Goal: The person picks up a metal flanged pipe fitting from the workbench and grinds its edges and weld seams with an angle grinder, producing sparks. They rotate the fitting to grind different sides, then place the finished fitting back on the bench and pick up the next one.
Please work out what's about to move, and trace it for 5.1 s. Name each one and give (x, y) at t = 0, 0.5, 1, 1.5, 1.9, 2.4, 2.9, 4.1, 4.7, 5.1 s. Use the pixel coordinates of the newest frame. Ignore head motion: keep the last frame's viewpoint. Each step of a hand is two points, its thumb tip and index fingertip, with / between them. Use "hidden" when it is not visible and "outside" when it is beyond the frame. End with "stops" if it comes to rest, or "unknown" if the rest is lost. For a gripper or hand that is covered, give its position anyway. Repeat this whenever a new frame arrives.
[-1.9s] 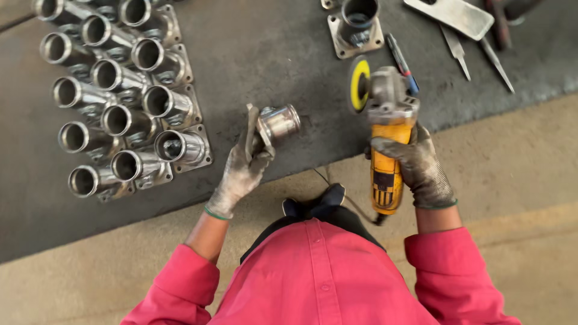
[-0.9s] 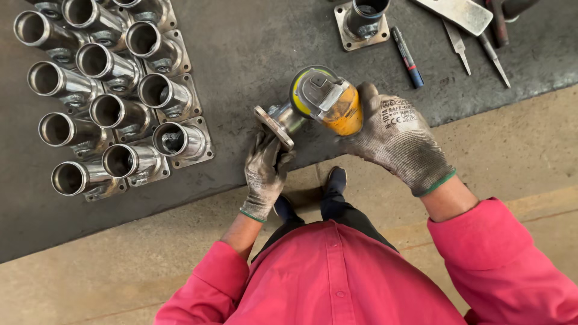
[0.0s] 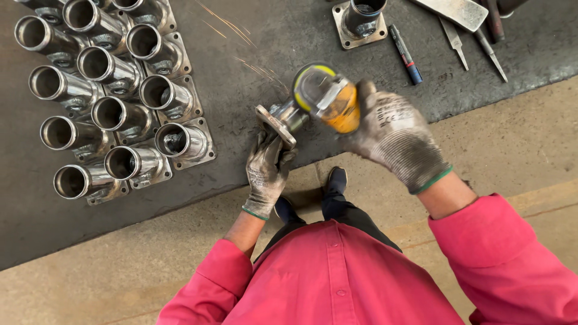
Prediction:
yellow angle grinder: (338, 107) (336, 112) (332, 120) (327, 129) (333, 127) (328, 136) (320, 142) (332, 122) (312, 133) (311, 132)
steel flanged pipe fitting: (284, 120) (281, 120) (278, 121) (274, 122) (274, 121) (270, 122) (268, 122) (272, 113) (260, 112) (259, 109)
left hand: (292, 150)/(282, 134) (288, 149)/(281, 136) (287, 150)/(281, 137) (288, 150)/(281, 139) (289, 149)/(280, 138) (286, 150)/(278, 138) (279, 153)/(278, 139) (282, 144)/(277, 133) (278, 139)/(272, 130) (273, 136)/(271, 126)
right hand: (336, 140)/(363, 84) (332, 146)/(359, 100) (324, 152)/(351, 115) (321, 161)/(347, 122) (324, 152)/(349, 111) (317, 161)/(345, 119) (313, 171)/(339, 129) (322, 147)/(349, 111) (310, 162)/(333, 128) (310, 161)/(335, 126)

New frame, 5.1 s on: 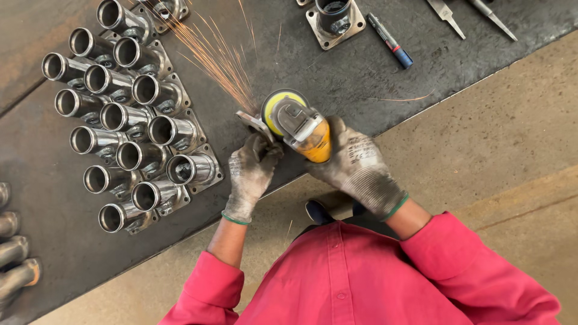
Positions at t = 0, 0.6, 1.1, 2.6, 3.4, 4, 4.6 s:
yellow angle grinder: (311, 137) (317, 125) (323, 118) (305, 133) (301, 136) (316, 127) (314, 120)
left hand: (275, 147)/(272, 139) (271, 143)/(268, 141) (267, 141)/(266, 139) (261, 134)/(260, 130) (257, 128)/(258, 124) (266, 133)/(265, 125) (270, 139)/(268, 135)
right hand: (315, 166)/(334, 127) (313, 151)/(329, 107) (321, 149)/(342, 114) (306, 160)/(325, 123) (305, 161)/(322, 123) (317, 152)/(337, 118) (318, 150)/(335, 112)

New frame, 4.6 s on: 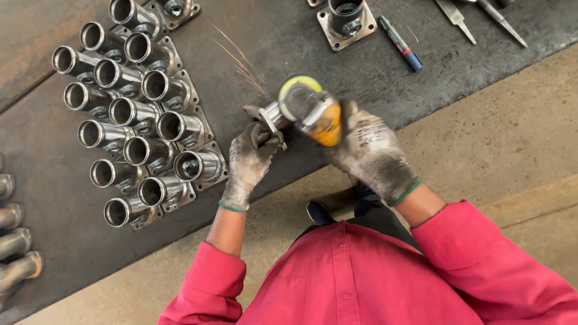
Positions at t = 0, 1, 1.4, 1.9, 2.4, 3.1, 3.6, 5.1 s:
yellow angle grinder: (322, 121) (321, 116) (318, 120) (325, 114) (338, 110) (324, 133) (320, 133) (329, 128)
left hand: (277, 138)/(275, 134) (265, 134)/(269, 129) (266, 126)/(264, 123) (267, 122)/(265, 126) (258, 116)/(260, 124) (291, 153)/(281, 142) stops
right hand: (325, 150)/(343, 114) (322, 144)/(343, 111) (313, 145)/(332, 110) (322, 141)/(342, 109) (328, 140)/(350, 104) (319, 160)/(338, 121) (319, 163)/(344, 122) (321, 153)/(346, 113)

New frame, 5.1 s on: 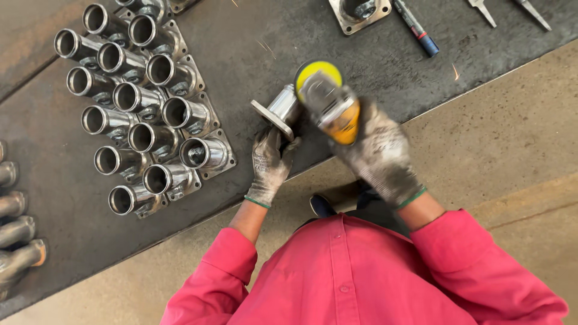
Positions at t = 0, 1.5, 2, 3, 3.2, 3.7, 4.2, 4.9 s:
yellow angle grinder: (339, 116) (337, 108) (334, 113) (323, 120) (360, 92) (381, 91) (376, 89) (376, 88)
steel flanged pipe fitting: (281, 110) (277, 102) (276, 100) (270, 96) (274, 94) (285, 112) (276, 110) (268, 113)
left hand: (298, 140)/(288, 134) (292, 133)/(276, 118) (290, 130)/(272, 114) (279, 127)/(271, 96) (281, 124)/(272, 91) (280, 135)/(270, 112) (284, 136)/(263, 110) (283, 124)/(252, 96)
right hand: (329, 141)/(357, 101) (327, 135)/(354, 100) (326, 139)/(352, 103) (318, 145)/(343, 112) (344, 119)/(374, 87) (385, 87)/(364, 78) (386, 84)/(354, 80) (383, 85)/(353, 79)

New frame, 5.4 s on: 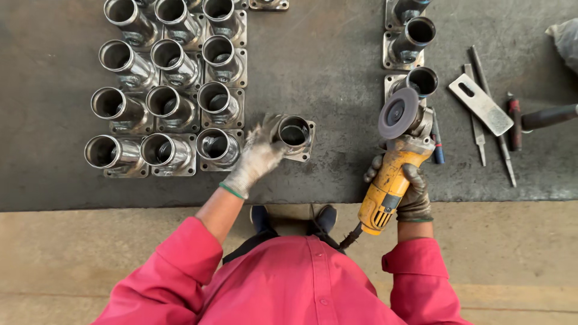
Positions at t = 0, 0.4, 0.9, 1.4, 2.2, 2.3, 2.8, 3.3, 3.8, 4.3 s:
yellow angle grinder: (397, 167) (399, 170) (397, 167) (389, 172) (382, 166) (382, 166) (367, 188) (386, 169) (377, 162) (365, 172)
steel flanged pipe fitting: (293, 135) (342, 144) (311, 128) (306, 144) (308, 152) (306, 151) (305, 145) (310, 130) stops
left hand: (287, 143)/(284, 115) (334, 156)/(339, 117) (297, 147)/(292, 104) (281, 166)/(288, 126) (287, 174)/(301, 149) (287, 172)/(301, 148) (288, 170)/(289, 126) (303, 134)/(299, 97) (302, 136)/(298, 96) (306, 125)/(299, 90)
right hand: (408, 169)/(383, 144) (416, 171)/(388, 145) (407, 167)/(383, 144) (368, 190)/(392, 150) (368, 189)/(397, 151) (367, 190)/(396, 150) (362, 209)/(388, 183) (369, 190)/(402, 160) (357, 181)/(390, 152) (353, 196)/(385, 173)

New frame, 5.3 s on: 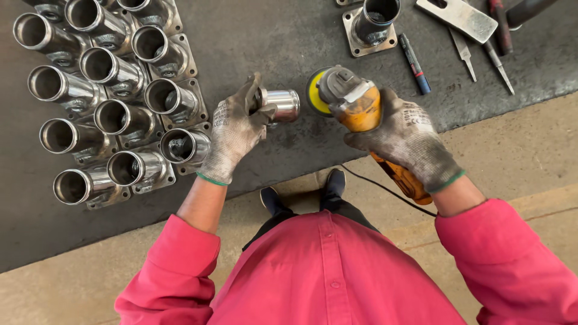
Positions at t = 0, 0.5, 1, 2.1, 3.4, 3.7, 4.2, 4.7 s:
yellow angle grinder: (363, 116) (353, 109) (347, 120) (352, 114) (345, 151) (360, 129) (348, 122) (337, 144)
steel flanged pipe fitting: (277, 106) (277, 107) (276, 103) (274, 114) (263, 102) (269, 111) (269, 110) (269, 104)
left hand: (269, 109)/(259, 71) (275, 116)/(259, 77) (274, 97)/(260, 61) (273, 113)/(257, 84) (269, 125)/(239, 73) (268, 114)/(243, 72) (270, 109)/(248, 69) (270, 100)/(249, 69)
right hand: (347, 143)/(372, 99) (339, 138)/(365, 98) (338, 148)/(333, 121) (338, 141)/(361, 102) (337, 180)/(355, 143) (345, 155)/(369, 117) (334, 148)/(358, 108) (330, 175)/(350, 131)

